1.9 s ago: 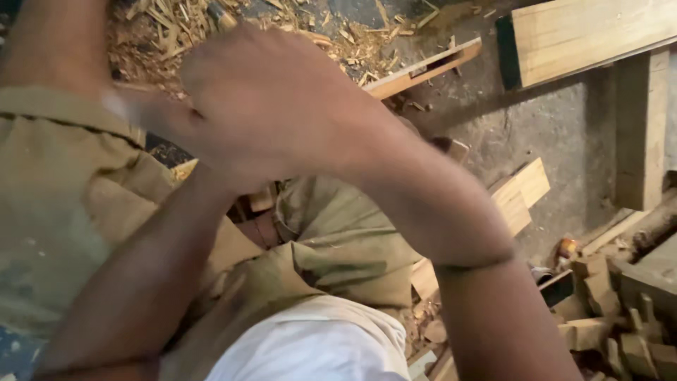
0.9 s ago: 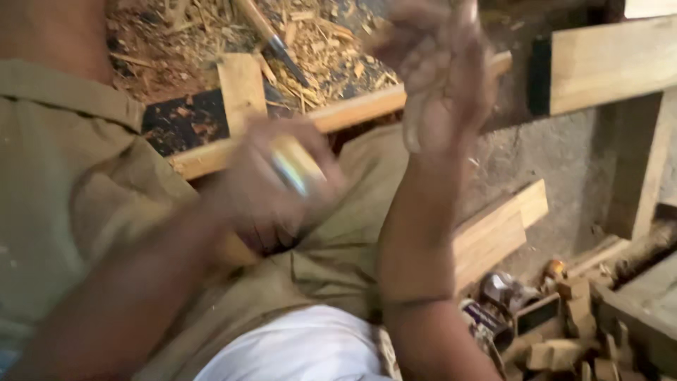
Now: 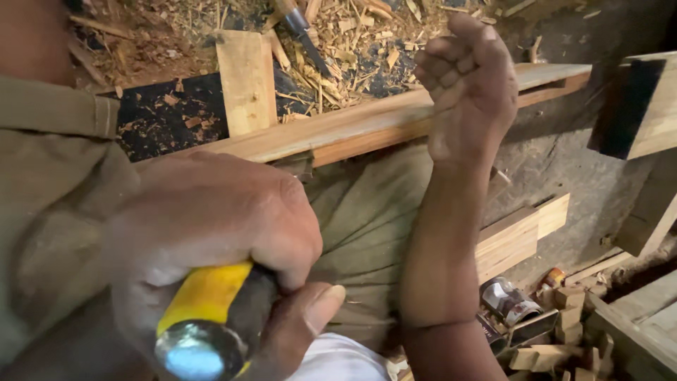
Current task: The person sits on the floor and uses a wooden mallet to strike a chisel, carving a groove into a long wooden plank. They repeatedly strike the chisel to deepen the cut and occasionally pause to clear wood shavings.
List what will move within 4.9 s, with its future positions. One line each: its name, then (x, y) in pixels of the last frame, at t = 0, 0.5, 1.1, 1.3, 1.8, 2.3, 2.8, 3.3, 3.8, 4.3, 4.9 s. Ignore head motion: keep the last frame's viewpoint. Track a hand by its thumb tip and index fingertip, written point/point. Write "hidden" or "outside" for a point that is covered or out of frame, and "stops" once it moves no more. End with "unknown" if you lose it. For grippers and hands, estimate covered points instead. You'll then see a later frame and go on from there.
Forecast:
yellow and black handled chisel: (217, 317) hidden hidden hidden (68, 367) (128, 286) (260, 335) hidden hidden hidden hidden
left hand: (337, 278)/(293, 282) (371, 310)/(346, 299) (353, 284)/(344, 263) (353, 289)/(346, 266) (312, 298)/(263, 304) (307, 273)/(276, 273) (351, 325)/(318, 335) (366, 168)/(346, 174) (359, 116)/(340, 122) (350, 103)/(333, 108) (357, 112)/(340, 114)
right hand: (497, 39)/(461, 25) outside/(194, 338) (209, 372)/(230, 328) (213, 316)/(226, 268) (513, 47)/(480, 30) (505, 28)/(477, 17) unknown

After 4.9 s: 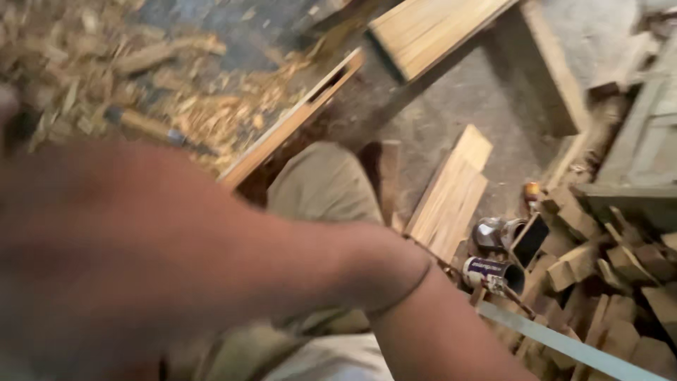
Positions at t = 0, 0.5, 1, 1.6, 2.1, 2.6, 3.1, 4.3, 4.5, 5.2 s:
yellow and black handled chisel: hidden hidden (82, 176) (165, 202) hidden hidden hidden (148, 206) (153, 206) (173, 206)
left hand: (206, 129)/(198, 135) (201, 148)/(193, 155) (164, 170)/(146, 180) (207, 178)/(191, 184) (217, 179)/(204, 182) (221, 180)/(209, 184) (218, 178)/(205, 180) (200, 189)/(183, 195) (218, 194)/(207, 199) (216, 199)/(210, 196)
right hand: (75, 261)/(76, 246) (97, 176)/(118, 173) (283, 54)/(271, 67) (198, 81)/(185, 89) (103, 214)/(121, 204) (109, 217)/(110, 193) (105, 214)/(114, 205) (203, 76)/(191, 82) (106, 226)/(113, 217) (100, 230)/(116, 219)

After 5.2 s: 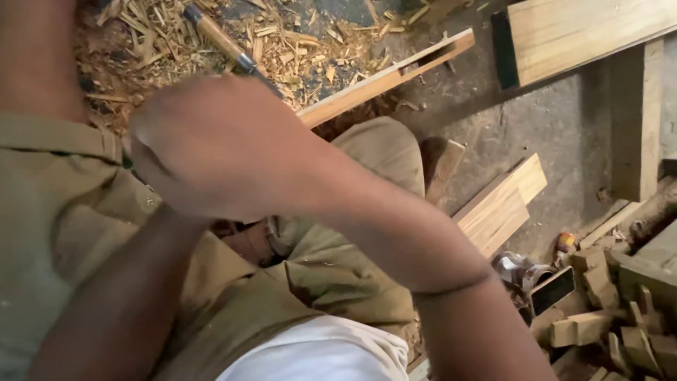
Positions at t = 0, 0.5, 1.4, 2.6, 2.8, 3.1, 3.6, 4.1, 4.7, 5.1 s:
yellow and black handled chisel: (256, 166) (262, 161) hidden (153, 72) stops
wooden handled chisel: (231, 49) (231, 49) (231, 49) (154, 107) (209, 125) (191, 147) (209, 166) (234, 147) (258, 130) (254, 150)
wooden mallet: (442, 171) (442, 171) (442, 171) (444, 167) (446, 169) (467, 181) (430, 182) (361, 150) (534, 143) (445, 170)
left hand: (287, 158)/(281, 153) (296, 135)/(282, 138) (204, 10)/outside (211, 107)/(181, 90) (263, 137)/(220, 107) (245, 158)/(220, 143) (249, 170)/(238, 161) (283, 145)/(280, 138) (288, 147)/(283, 137) (289, 152)/(287, 139)
right hand: (157, 156)/(175, 147) (220, 153)/(225, 147) (390, 22)/(375, 21) (411, 205)/(433, 195) (418, 211)/(426, 209) (443, 234)/(440, 218) (420, 235)/(424, 207) (430, 151)/(440, 100) (387, 186)/(405, 154) (421, 241)/(433, 203)

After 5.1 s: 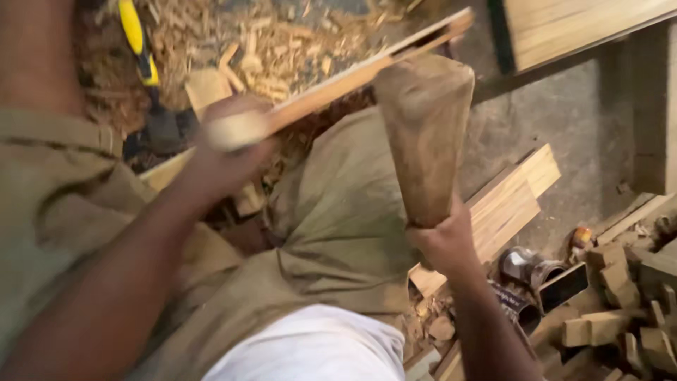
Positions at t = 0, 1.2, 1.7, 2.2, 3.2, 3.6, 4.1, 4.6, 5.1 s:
wooden handled chisel: (235, 131) (261, 127) (251, 131) (304, 96) (324, 93) (339, 71) (227, 116) (257, 144) (249, 144)
wooden mallet: (425, 148) (509, 113) (533, 123) (397, 138) (388, 147) (429, 158) (416, 147) (415, 137) (427, 137)
left hand: (269, 134)/(266, 120) (278, 144)/(265, 136) (275, 156)/(259, 149) (313, 129)/(300, 117) (304, 119)/(324, 103) (318, 96)/(311, 92) (247, 131)/(240, 116) (267, 146)/(261, 126) (270, 150)/(263, 136)
right hand: (404, 218)/(416, 182) (409, 204)/(419, 166) (377, 205)/(411, 143) (398, 214)/(406, 174) (393, 217)/(398, 181) (408, 217)/(415, 190) (403, 207)/(410, 179) (403, 199)/(406, 175) (408, 205)/(413, 182)

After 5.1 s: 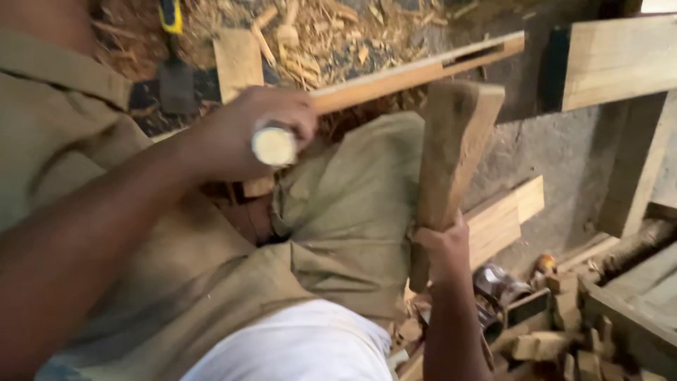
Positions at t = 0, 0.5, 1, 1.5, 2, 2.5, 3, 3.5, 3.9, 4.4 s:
wooden handled chisel: (274, 144) (354, 100) (267, 151) (247, 144) (183, 143) (293, 112) (244, 145) (182, 187) (354, 88) (337, 103)
wooden mallet: (452, 169) (447, 166) (445, 170) (445, 160) (442, 162) (591, 185) (312, 130) (430, 202) (430, 176) (403, 128)
left hand: (299, 158)/(295, 142) (331, 126)/(353, 105) (295, 154)/(294, 138) (271, 154)/(262, 142) (241, 160)/(226, 144) (293, 142)/(303, 115) (271, 157)/(280, 135) (214, 187)/(203, 192) (323, 116)/(345, 95) (313, 131)/(340, 114)
right hand: (418, 233)/(425, 210) (421, 227)/(427, 205) (421, 229)/(426, 206) (422, 224)/(424, 202) (422, 224)/(429, 198) (425, 215)/(453, 191) (395, 190)/(420, 149) (411, 261)/(418, 230) (412, 246)/(418, 221) (408, 212)/(423, 177)

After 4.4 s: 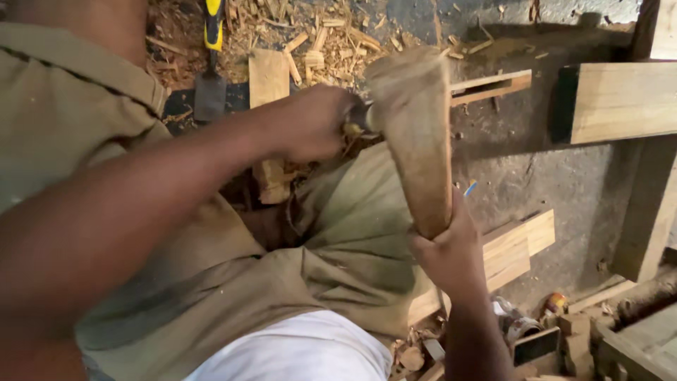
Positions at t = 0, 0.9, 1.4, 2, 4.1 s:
wooden handled chisel: (360, 117) (314, 126) (377, 118) (376, 119) (122, 48)
wooden mallet: (420, 148) (462, 203) (456, 207) (460, 206) (471, 233)
left hand: (333, 142)/(361, 128) (309, 157)/(319, 138) (352, 135)/(372, 124) (348, 135)/(368, 125) (102, 121)/(76, 103)
right hand: (417, 231)/(436, 198) (427, 258)/(437, 239) (421, 260)/(432, 234) (427, 257)/(434, 235) (412, 187)/(439, 161)

